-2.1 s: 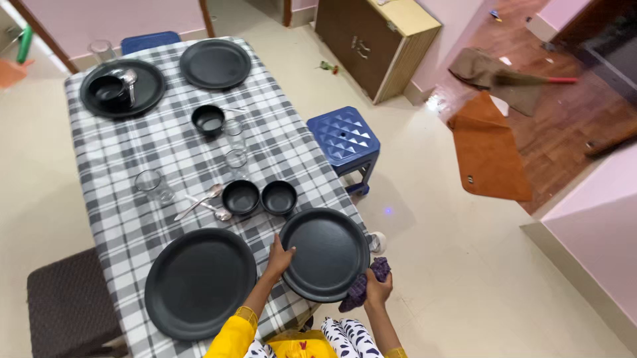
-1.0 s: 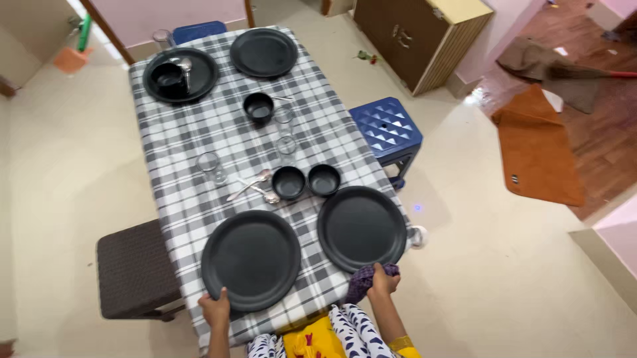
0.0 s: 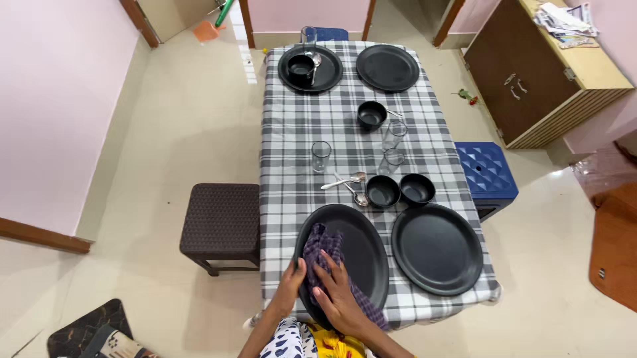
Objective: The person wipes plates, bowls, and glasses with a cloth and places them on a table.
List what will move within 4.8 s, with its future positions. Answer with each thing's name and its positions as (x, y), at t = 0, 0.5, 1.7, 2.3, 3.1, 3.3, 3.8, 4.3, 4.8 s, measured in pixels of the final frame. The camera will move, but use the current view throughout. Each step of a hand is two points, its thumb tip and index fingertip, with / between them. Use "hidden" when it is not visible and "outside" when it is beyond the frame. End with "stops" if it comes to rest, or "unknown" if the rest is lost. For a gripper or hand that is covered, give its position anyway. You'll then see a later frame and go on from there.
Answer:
purple checked cloth: (330, 261) (308, 249) (357, 195) (393, 228) (366, 304) (363, 281) (339, 226) (351, 186) (351, 186)
large black plate: (343, 265) (302, 234) (323, 257) (323, 237) (332, 289) (346, 267) (307, 248) (313, 222) (316, 233)
left hand: (299, 260)/(309, 253) (276, 252)/(280, 246) (300, 274)/(297, 235) (281, 259)/(287, 251) (265, 271)/(290, 270) (287, 267)/(304, 260) (282, 278)/(289, 255) (294, 265)/(297, 238) (299, 260)/(307, 238)
right hand: (319, 290)/(320, 265) (302, 273)/(310, 257) (340, 208)/(346, 195) (379, 235)/(381, 224) (376, 352)/(365, 321) (334, 324)/(329, 285) (332, 247)/(340, 232) (348, 173)/(348, 166) (341, 202)/(348, 191)

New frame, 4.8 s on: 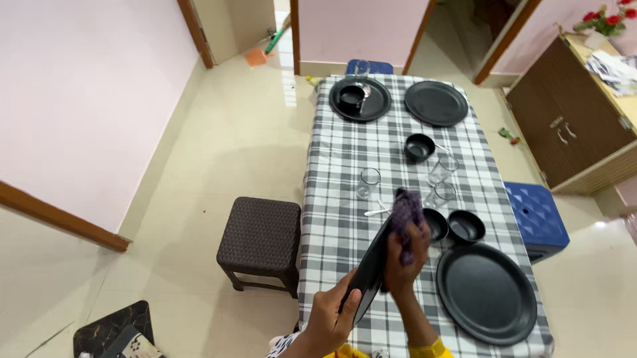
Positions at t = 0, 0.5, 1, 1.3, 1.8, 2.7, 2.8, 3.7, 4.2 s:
purple checked cloth: (405, 219) (367, 268) (354, 280) (415, 235) (382, 302) (489, 340) (499, 342) (512, 357) (418, 283)
large black plate: (373, 264) (361, 271) (363, 264) (368, 287) (386, 277) (367, 291) stops
left hand: (355, 289)/(360, 267) (339, 287)/(345, 267) (324, 264)/(333, 252) (340, 283)/(347, 268) (367, 301)/(360, 277) (375, 347)/(383, 331) (391, 323)/(386, 314) (392, 225)/(394, 222) (399, 290)/(401, 284)
right hand: (394, 234)/(402, 224) (351, 291)/(360, 276) (325, 300)/(329, 283) (396, 244)/(408, 234) (392, 277)/(396, 272) (507, 325)/(499, 311) (517, 328)/(508, 313) (526, 349)/(518, 335) (411, 306)/(414, 286)

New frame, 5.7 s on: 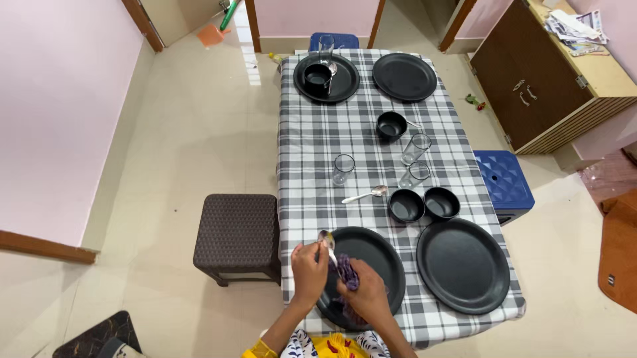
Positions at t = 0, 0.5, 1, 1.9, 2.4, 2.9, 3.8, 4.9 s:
purple checked cloth: (347, 278) (383, 286) (430, 312) (474, 306) (418, 267) (428, 263) (360, 290) (501, 314)
steel spoon: (329, 247) (342, 254) (356, 254) (367, 250) stops
steel spoon: (365, 195) (365, 195) (365, 195) (373, 191) (386, 218) (410, 265) (355, 263) (446, 251)
left hand: (326, 242)/(324, 252) (317, 226)/(328, 231) (357, 246)/(353, 244) (366, 201)/(361, 195) (405, 276)/(404, 273) (390, 280)/(390, 280) (352, 263)/(347, 270) (432, 254)/(430, 245)
right hand: (335, 286)/(341, 271) (377, 306)/(370, 283) (436, 317)/(442, 297) (474, 304)/(479, 295) (416, 281)/(419, 265) (428, 259)/(432, 250) (351, 297)/(360, 281) (497, 318)/(505, 302)

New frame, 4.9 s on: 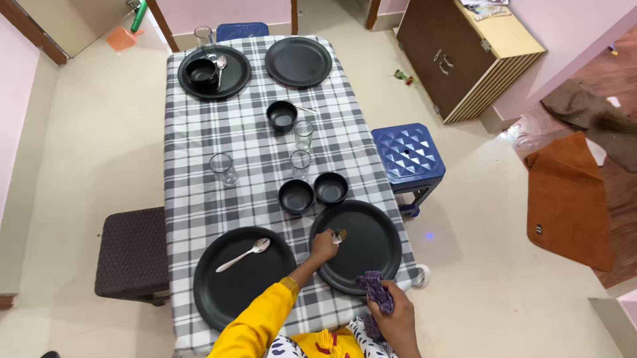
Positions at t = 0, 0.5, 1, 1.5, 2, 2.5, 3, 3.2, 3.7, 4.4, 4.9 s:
purple checked cloth: (375, 296) (384, 282) (391, 272) (350, 233) (312, 234) (289, 232) (263, 284) (247, 294) (225, 303) (308, 311) (378, 292)
steel spoon: (335, 239) (340, 225) (336, 235) stops
small black bowl: (330, 188) (330, 188) (329, 187) (338, 240) (292, 251) (253, 250) (216, 285) (201, 299) (182, 291) (294, 271) (378, 262)
left hand: (335, 242)/(334, 232) (335, 223)/(332, 211) (336, 203)/(336, 197) (340, 250)/(344, 246) (285, 251)/(293, 249) (238, 242)/(251, 242) (189, 247)/(208, 237) (166, 259)/(195, 243) (182, 288)/(216, 253) (304, 293)/(297, 243) (379, 288)/(366, 237)
right hand: (371, 301)/(380, 284) (382, 288)/(389, 268) (391, 264)/(393, 252) (346, 219)/(343, 211) (315, 224)/(314, 215) (282, 230)/(288, 210) (255, 274)/(251, 267) (235, 276)/(236, 270) (222, 301)/(229, 267) (299, 285)/(302, 263) (371, 276)/(370, 253)

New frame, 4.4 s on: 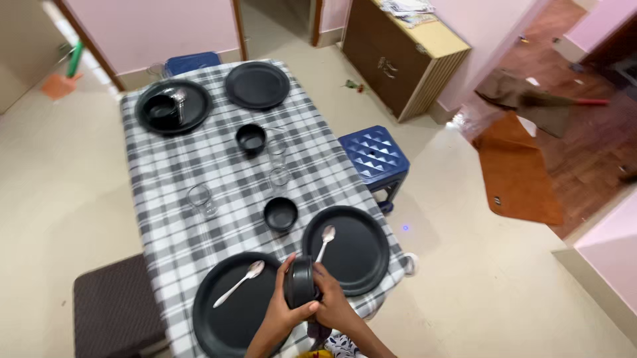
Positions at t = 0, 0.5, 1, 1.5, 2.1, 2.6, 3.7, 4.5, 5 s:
purple checked cloth: (318, 320) (380, 285) (416, 277) (411, 268) (367, 249) (317, 234) (378, 286) (342, 297) (334, 304)
small black bowl: (301, 281) (375, 256) (361, 246) (374, 240) stops
small black bowl: (280, 214) (280, 214) (280, 214) (280, 214) (298, 217) (316, 268) (347, 265) (317, 282) (294, 286)
left hand: (314, 301)/(294, 256) (380, 281)/(357, 237) (339, 248)/(345, 250) (349, 245)/(339, 242) (303, 224)/(301, 231) (311, 262)/(313, 256) (314, 247)/(325, 242) (321, 285)/(306, 247) (311, 307)/(287, 253)
right hand: (305, 297)/(303, 275) (370, 272)/(364, 251) (423, 266)/(407, 251) (420, 258)/(406, 242) (386, 235)/(370, 222) (310, 255)/(314, 247) (371, 262)/(352, 241) (333, 300)/(307, 288) (318, 290)/(299, 277)

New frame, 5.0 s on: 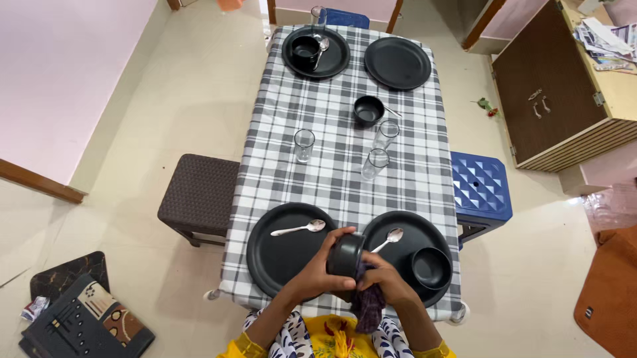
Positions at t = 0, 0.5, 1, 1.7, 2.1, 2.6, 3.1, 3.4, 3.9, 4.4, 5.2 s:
purple checked cloth: (368, 298) (328, 267) (303, 275) (361, 307) (411, 317) (459, 336) (438, 284) (412, 243) (394, 250) (388, 249) (408, 272)
small black bowl: (345, 262) (305, 252) (293, 253) (292, 271) stops
clear drinking glass: (374, 164) (374, 164) (374, 164) (374, 164) (374, 164) (374, 160) (389, 202) (375, 245) (356, 250) (354, 261) (392, 299)
left hand: (356, 287)/(354, 229) (301, 254)/(318, 239) (296, 262)/(302, 237) (283, 262)/(284, 257) (301, 236)/(293, 222) (374, 173)/(378, 162) (377, 200)/(385, 206) (387, 256)/(382, 264) (372, 256)/(363, 271) (371, 277)/(353, 279) (402, 272)/(380, 232)
right hand: (361, 277)/(348, 256) (324, 267)/(326, 244) (303, 266)/(305, 254) (386, 294)/(373, 287) (438, 301)/(417, 283) (499, 342)/(470, 305) (479, 286)/(462, 267) (400, 250)/(423, 246) (384, 256)/(407, 255) (388, 253)/(400, 241) (414, 272)/(423, 249)

